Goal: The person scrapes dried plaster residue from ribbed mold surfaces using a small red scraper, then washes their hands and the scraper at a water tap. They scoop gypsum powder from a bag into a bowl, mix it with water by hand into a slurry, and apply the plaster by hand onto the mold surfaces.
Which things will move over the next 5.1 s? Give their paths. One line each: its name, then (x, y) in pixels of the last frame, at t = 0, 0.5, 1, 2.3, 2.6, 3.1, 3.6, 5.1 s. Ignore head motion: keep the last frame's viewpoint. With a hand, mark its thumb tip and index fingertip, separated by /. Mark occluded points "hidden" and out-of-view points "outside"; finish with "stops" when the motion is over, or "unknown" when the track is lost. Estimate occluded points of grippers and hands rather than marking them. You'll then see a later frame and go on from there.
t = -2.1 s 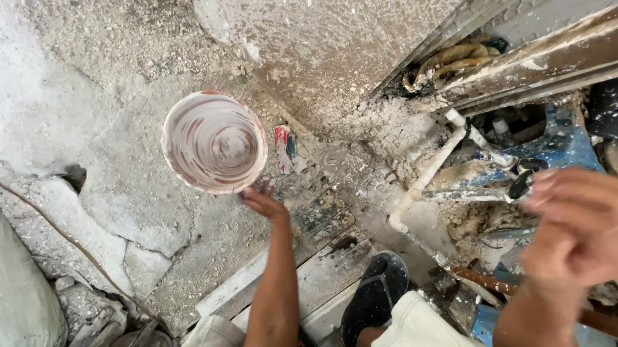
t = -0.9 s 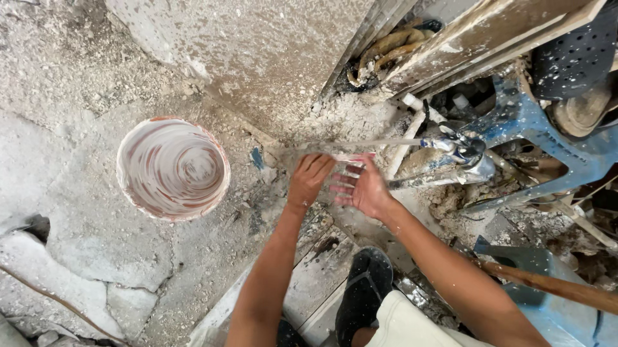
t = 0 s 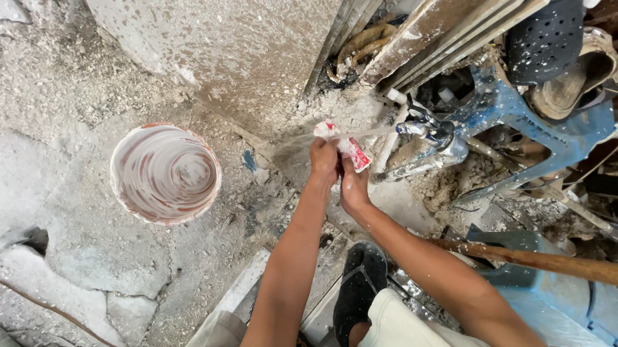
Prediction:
red scraper: (346, 146) (342, 137) (340, 130) (376, 33) (374, 25) outside (360, 95) hidden
left hand: (337, 134)/(339, 131) (316, 131)/(322, 130) (319, 143)/(325, 141) (368, 50)/(368, 30) (368, 52)/(365, 17) (371, 4)/outside (355, 117)/(355, 88) (363, 74)/(356, 45)
right hand: (347, 156)/(342, 150) (344, 145)/(344, 141) (338, 128)/(338, 140) (370, 143)/(366, 124) (366, 136)/(365, 121) (352, 120)/(356, 95) (346, 151)/(341, 142) (354, 118)/(356, 99)

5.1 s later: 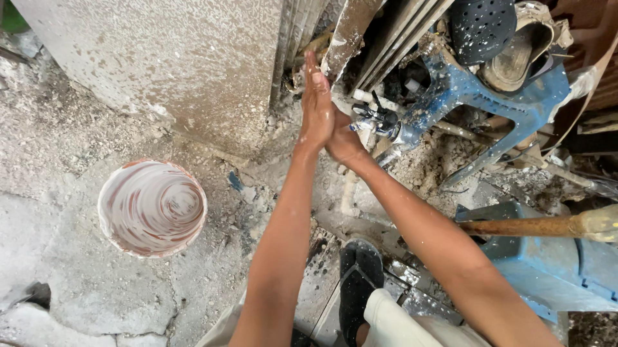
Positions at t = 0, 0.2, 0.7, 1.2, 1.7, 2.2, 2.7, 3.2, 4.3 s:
red scraper: hidden hidden (310, 124) (337, 95) (293, 126) (311, 120) (312, 129) (314, 138) (302, 253)
left hand: (315, 82)/(307, 56) (334, 104)/(322, 73) (306, 107)/(303, 92) (336, 108)/(321, 82) (275, 129)/(274, 128) (292, 155)/(292, 133) (325, 80)/(316, 44) (315, 127)/(314, 122) (236, 189)/(235, 189)
right hand: (320, 123)/(319, 105) (324, 146)/(323, 135) (323, 126)/(316, 132) (332, 130)/(320, 125) (325, 131)/(331, 122) (317, 129)/(314, 120) (316, 107)/(322, 82) (321, 156)/(322, 146) (308, 261)/(310, 255)

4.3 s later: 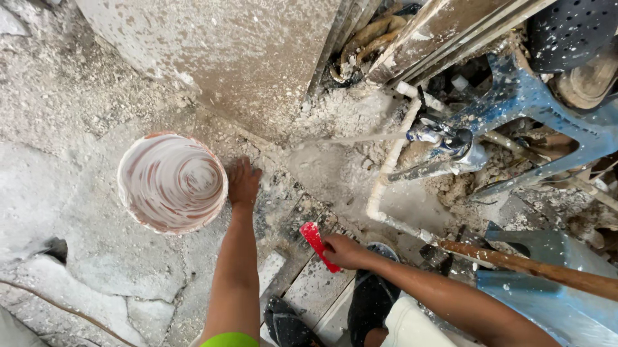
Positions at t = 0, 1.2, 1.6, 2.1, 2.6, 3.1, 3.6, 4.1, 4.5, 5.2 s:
blue scraper: hidden (347, 152) (337, 155) (338, 151) (338, 139) (334, 142) (341, 132) (341, 138) (347, 85) (369, 114)
left hand: (258, 170)/(257, 170) (342, 138)/(341, 140) (333, 128)/(341, 136) (340, 132)/(342, 130) (344, 136)/(337, 118) (337, 138)/(329, 113) (313, 126)/(314, 116) (341, 134)/(329, 112) (350, 99)/(334, 72) (367, 117)/(347, 91)
right hand: (324, 253)/(326, 247) (338, 155)/(336, 160) (331, 160)/(330, 165) (334, 164)/(337, 162) (345, 151)/(340, 147) (342, 154)/(339, 149) (347, 136)/(355, 128) (345, 122)/(341, 114) (364, 117)/(352, 99) (370, 138)/(373, 123)

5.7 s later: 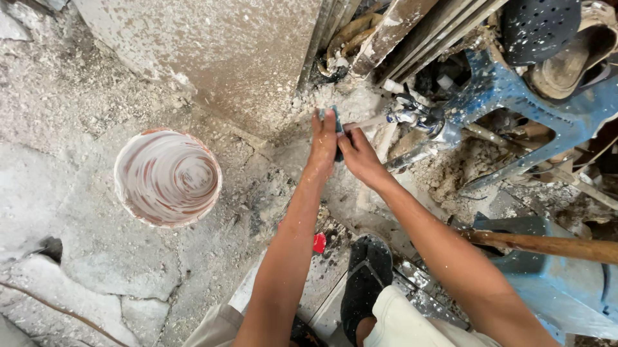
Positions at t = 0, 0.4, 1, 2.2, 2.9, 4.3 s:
plaster-coated orange bucket: (168, 178) (168, 178) (168, 178) (168, 178) (168, 178) (297, 148)
red scraper: (318, 243) (318, 243) (307, 240) (343, 132) (338, 157) (445, 134)
blue scraper: (334, 127) (330, 123) (345, 136) (359, 121) (354, 153) (467, 121)
black tap handle: (408, 96) (408, 96) (408, 96) (408, 96) (408, 96) (438, 131)
left hand: (327, 108)/(324, 105) (282, 152)/(277, 146) (311, 252)/(319, 230) (332, 107)/(332, 98) (197, 218)/(198, 219) (245, 162)/(242, 150)
right hand: (339, 138)/(337, 135) (329, 134)/(325, 126) (336, 137)/(331, 142) (347, 117)/(336, 121) (336, 153)/(331, 149) (453, 120)/(441, 125)

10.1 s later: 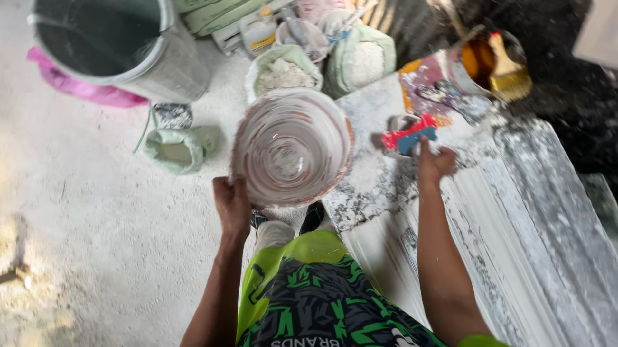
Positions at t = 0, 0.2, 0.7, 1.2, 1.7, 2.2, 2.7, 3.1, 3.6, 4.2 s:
plaster-coated orange bucket: (293, 147) (283, 148) (203, 185) (122, 192) (155, 196) (214, 184) (213, 177) stops
small green gypsum powder bag: (180, 149) (180, 149) (180, 149) (180, 149) (180, 149) (180, 149) (180, 149) (192, 156) (195, 155) (202, 165)
left hand: (239, 176)/(236, 182) (235, 177)/(233, 184) (158, 209)/(158, 215) (92, 213)/(90, 219) (132, 200)/(129, 206) (207, 182)/(206, 181) (199, 185)/(209, 176) (175, 140)/(167, 131) (168, 143)/(168, 143) (175, 146)/(177, 145)
right hand: (426, 134)/(442, 144) (422, 145)/(427, 146) (282, 178)/(284, 182) (202, 203)/(211, 202) (215, 225)/(220, 227) (239, 206)/(243, 209) (266, 194)/(272, 192) (192, 159)/(195, 152) (206, 147)/(212, 144) (197, 166)/(203, 162)

